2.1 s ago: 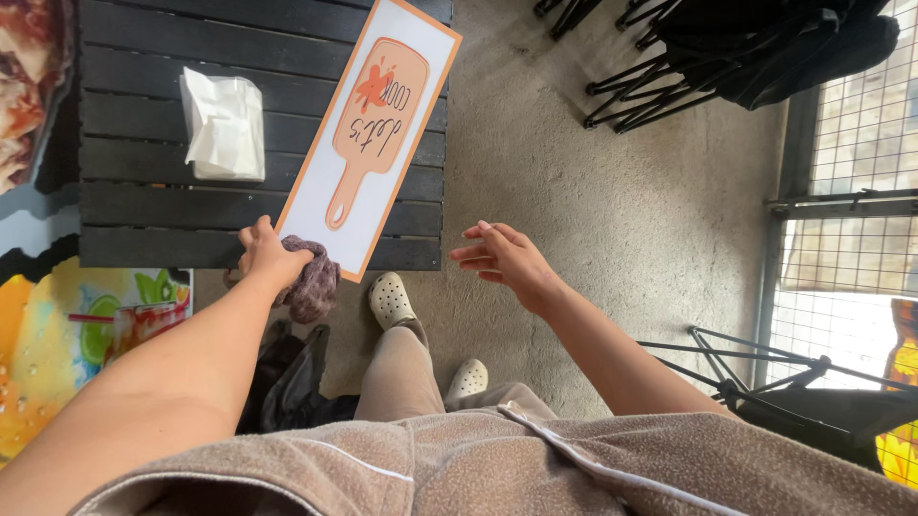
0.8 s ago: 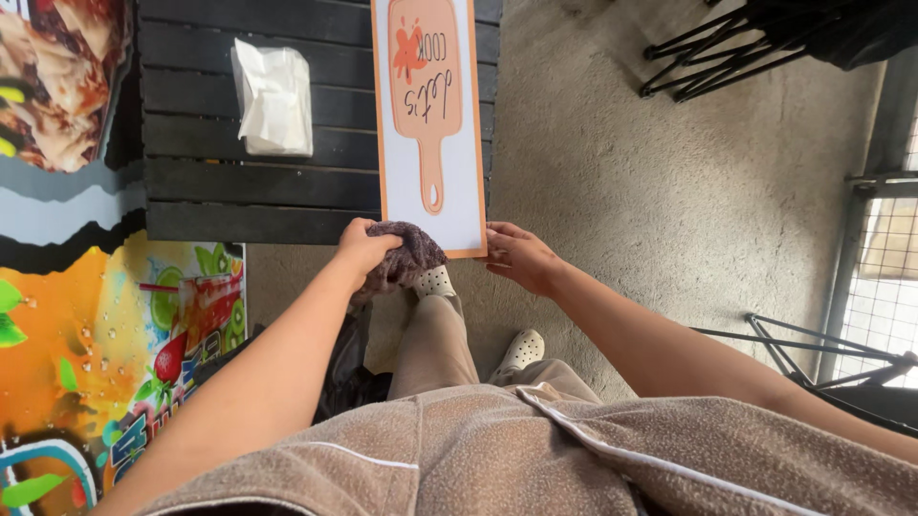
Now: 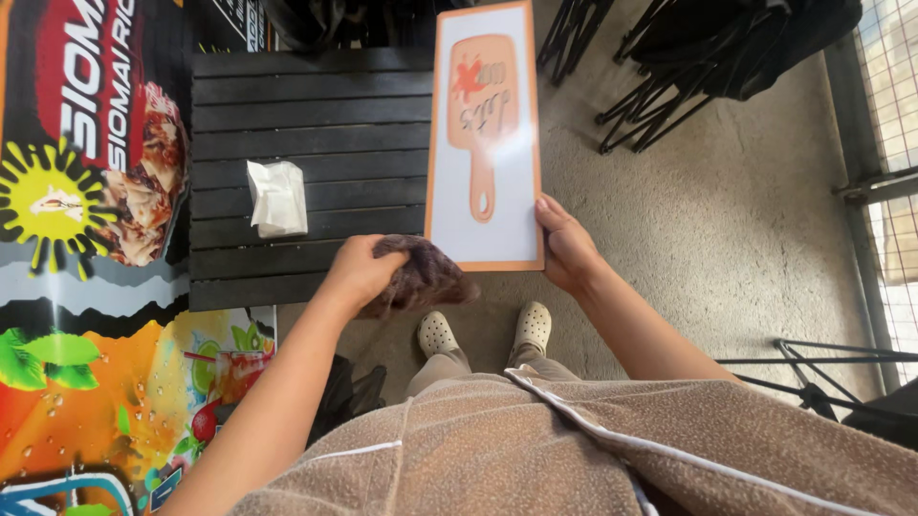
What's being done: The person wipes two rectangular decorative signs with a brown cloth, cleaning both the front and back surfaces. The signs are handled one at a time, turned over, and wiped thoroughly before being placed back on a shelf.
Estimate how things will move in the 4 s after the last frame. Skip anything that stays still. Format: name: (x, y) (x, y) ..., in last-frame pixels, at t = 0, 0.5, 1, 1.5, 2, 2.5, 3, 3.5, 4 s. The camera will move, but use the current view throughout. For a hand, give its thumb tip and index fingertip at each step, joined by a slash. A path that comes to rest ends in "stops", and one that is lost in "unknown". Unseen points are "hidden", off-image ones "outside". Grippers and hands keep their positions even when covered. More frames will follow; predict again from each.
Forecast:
orange-bordered "Let's Cook" sign: (483, 135) (662, 41) (749, 34) (806, 13) (771, 59) (877, 48) (843, 85) (840, 73) (827, 135)
brown cloth: (419, 277) (556, 123) (643, 141) (490, 218) (700, 214) (593, 179) (686, 237) (694, 260) (915, 231)
left hand: (404, 254)/(405, 248) (619, 184)/(602, 176) (683, 200)/(671, 166) (470, 134)/(443, 119) (803, 237)/(814, 198) (573, 91)/(599, 97) (760, 147)/(729, 127) (786, 132)/(722, 150) outside
right hand: (541, 201)/(521, 192) (689, 142)/(662, 124) (767, 145)/(735, 122) (819, 149)/(784, 122) (806, 177)/(767, 157) (916, 192)/(866, 170) outside outside outside

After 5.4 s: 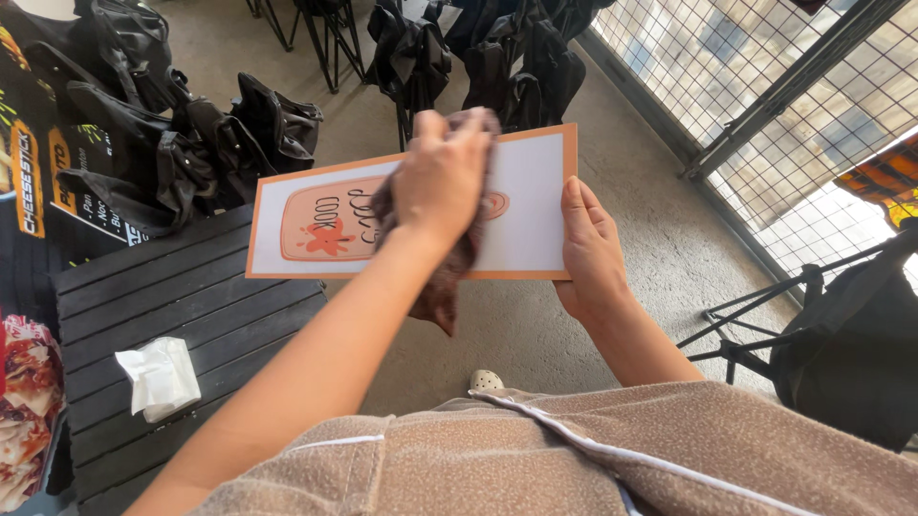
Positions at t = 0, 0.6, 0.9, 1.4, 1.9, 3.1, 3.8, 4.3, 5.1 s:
orange-bordered "Let's Cook" sign: (394, 209) (385, 225) (391, 231) (392, 232) (419, 191) (370, 249) (408, 156) (411, 181) (437, 193)
brown cloth: (442, 229) (429, 249) (439, 255) (431, 257) (389, 252) (426, 233) (420, 263) (409, 246) (270, 298)
left hand: (485, 136)/(479, 113) (489, 180)/(484, 152) (518, 209)/(511, 176) (497, 190)/(481, 154) (427, 199)/(421, 167) (513, 173)/(489, 143) (471, 241)/(464, 204) (441, 211)/(427, 193) (237, 227)/(243, 225)
right hand: (575, 183)/(542, 177) (563, 195)/(532, 188) (564, 195)/(531, 189) (570, 198)/(533, 194) (606, 181)/(572, 169) (549, 192)/(513, 190) (610, 169)/(578, 159) (588, 179)/(560, 168) (653, 160)/(607, 159)

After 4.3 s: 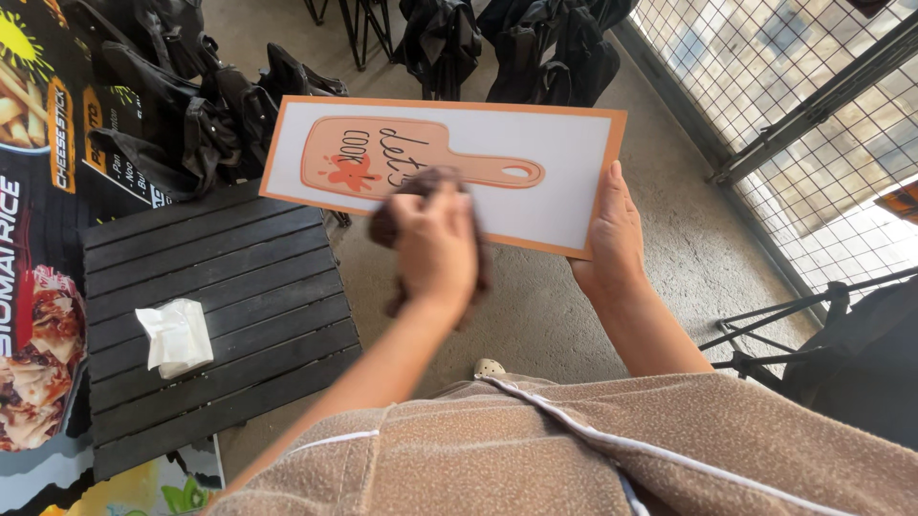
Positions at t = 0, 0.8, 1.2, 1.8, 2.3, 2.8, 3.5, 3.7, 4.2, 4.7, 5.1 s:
orange-bordered "Let's Cook" sign: (435, 163) (459, 178) (502, 129) (623, 154) (612, 146) (605, 139) (621, 154) (609, 147) (614, 146) (601, 162) (579, 164)
brown cloth: (427, 229) (286, 270) (360, 262) (353, 267) (442, 206) (429, 258) (447, 273) (443, 277) (458, 265) (366, 262) (384, 167)
left hand: (462, 197)/(449, 178) (259, 197)/(265, 196) (305, 194)/(318, 199) (335, 190)/(325, 198) (563, 208)/(568, 183) (493, 276)/(503, 248) (511, 288)/(521, 262) (512, 290)/(521, 262) (540, 264)/(542, 229) (337, 179)/(340, 190) (384, 118)/(374, 79)
right hand: (617, 174)/(588, 161) (687, 160)/(638, 155) (690, 182)/(603, 159) (567, 221)/(576, 199) (570, 206)/(568, 185) (596, 194)/(583, 186) (620, 203)/(605, 198) (613, 198)/(595, 193) (614, 200)/(599, 196) (622, 200)/(605, 192) (587, 206)/(575, 190)

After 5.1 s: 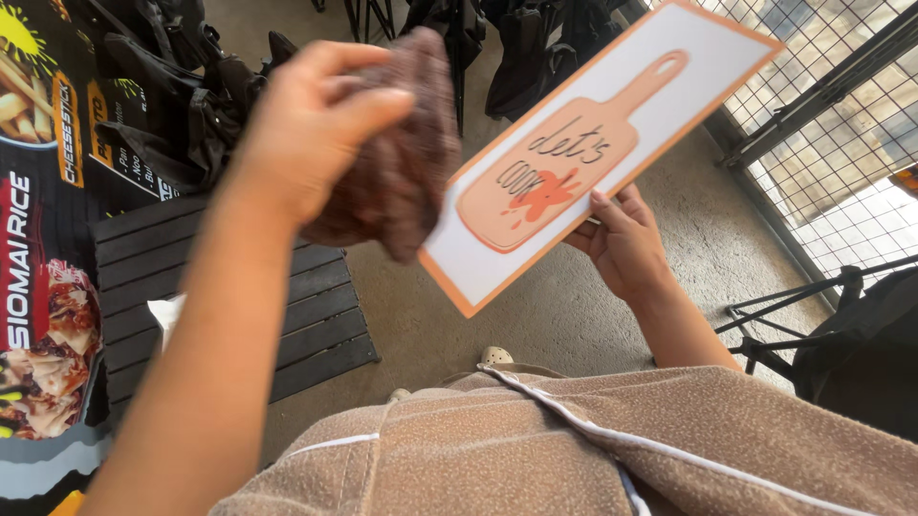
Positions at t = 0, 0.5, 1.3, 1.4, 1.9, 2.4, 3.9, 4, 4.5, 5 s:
orange-bordered "Let's Cook" sign: (591, 149) (538, 150) (542, 158) (546, 153) (495, 176) (542, 164) (575, 140) (567, 141) (545, 132) (516, 163)
brown cloth: (394, 155) (480, 155) (373, 177) (448, 156) (463, 146) (486, 256) (342, 226) (354, 192) (477, 209) (458, 135)
left hand: (395, 105)/(383, 65) (526, 175)/(518, 111) (359, 113)/(351, 98) (463, 176)/(447, 139) (523, 125)/(528, 91) (548, 280)/(559, 247) (334, 162)/(299, 120) (363, 156)/(305, 104) (502, 233)/(495, 171) (485, 136)/(466, 82)
right hand: (600, 192)/(587, 176) (557, 206)/(551, 175) (590, 182)/(577, 168) (591, 177)/(578, 160) (564, 179)/(542, 168) (607, 163)/(587, 157) (639, 148)/(618, 149) (632, 150)/(609, 152) (614, 129)/(585, 132) (589, 156)/(563, 155)

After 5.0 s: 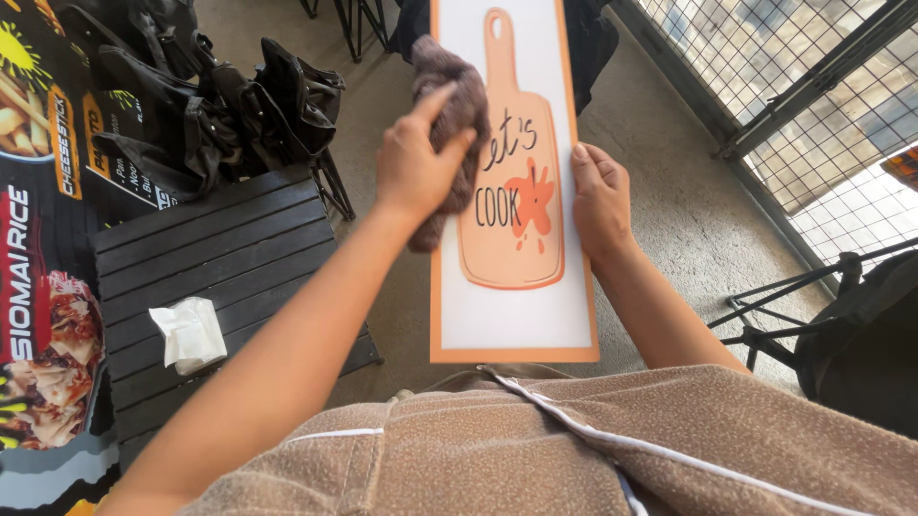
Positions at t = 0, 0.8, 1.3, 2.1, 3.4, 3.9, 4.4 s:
orange-bordered "Let's Cook" sign: (506, 158) (489, 178) (521, 170) (494, 193) (582, 108) (531, 176) (498, 199)
brown cloth: (448, 132) (403, 125) (416, 190) (454, 232) (461, 251) (433, 159) (387, 106)
left hand: (475, 131)/(453, 78) (429, 117)/(398, 72) (440, 185)/(415, 142) (494, 264)/(465, 197) (453, 293)/(475, 269) (460, 203)/(450, 159) (405, 149)/(406, 103)
right hand: (578, 146)/(552, 147) (559, 154)/(538, 157) (587, 163)/(565, 164) (562, 173)/(540, 178) (650, 113)/(626, 113) (591, 149)/(576, 154) (559, 161)/(541, 172)

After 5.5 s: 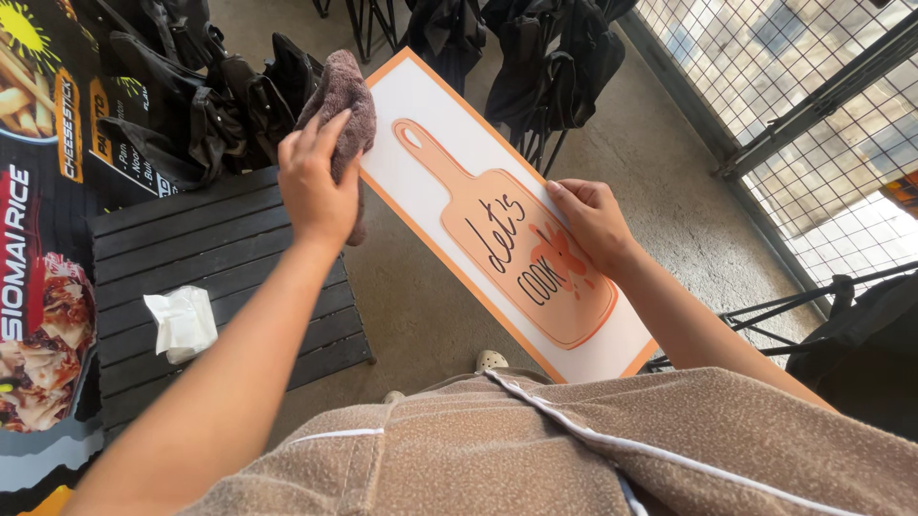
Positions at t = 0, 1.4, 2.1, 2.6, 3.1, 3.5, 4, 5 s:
orange-bordered "Let's Cook" sign: (502, 232) (470, 232) (453, 256) (456, 173) (421, 114) (375, 162) (376, 198) (391, 174)
brown cloth: (341, 126) (477, 193) (282, 218) (353, 189) (375, 127) (400, 187) (472, 157) (488, 154)
left hand: (359, 154)/(344, 110) (502, 244)/(521, 194) (275, 183)/(252, 172) (288, 145)/(332, 135) (391, 146)/(371, 121) (408, 238)/(412, 191) (505, 167)/(489, 124) (514, 168)/(513, 124)
right hand: (552, 185)/(535, 197) (566, 153)/(504, 190) (490, 212)/(485, 219) (520, 149)/(505, 156) (503, 113)/(483, 148) (505, 139)/(462, 132) (502, 152)/(466, 146) (546, 149)/(519, 134)

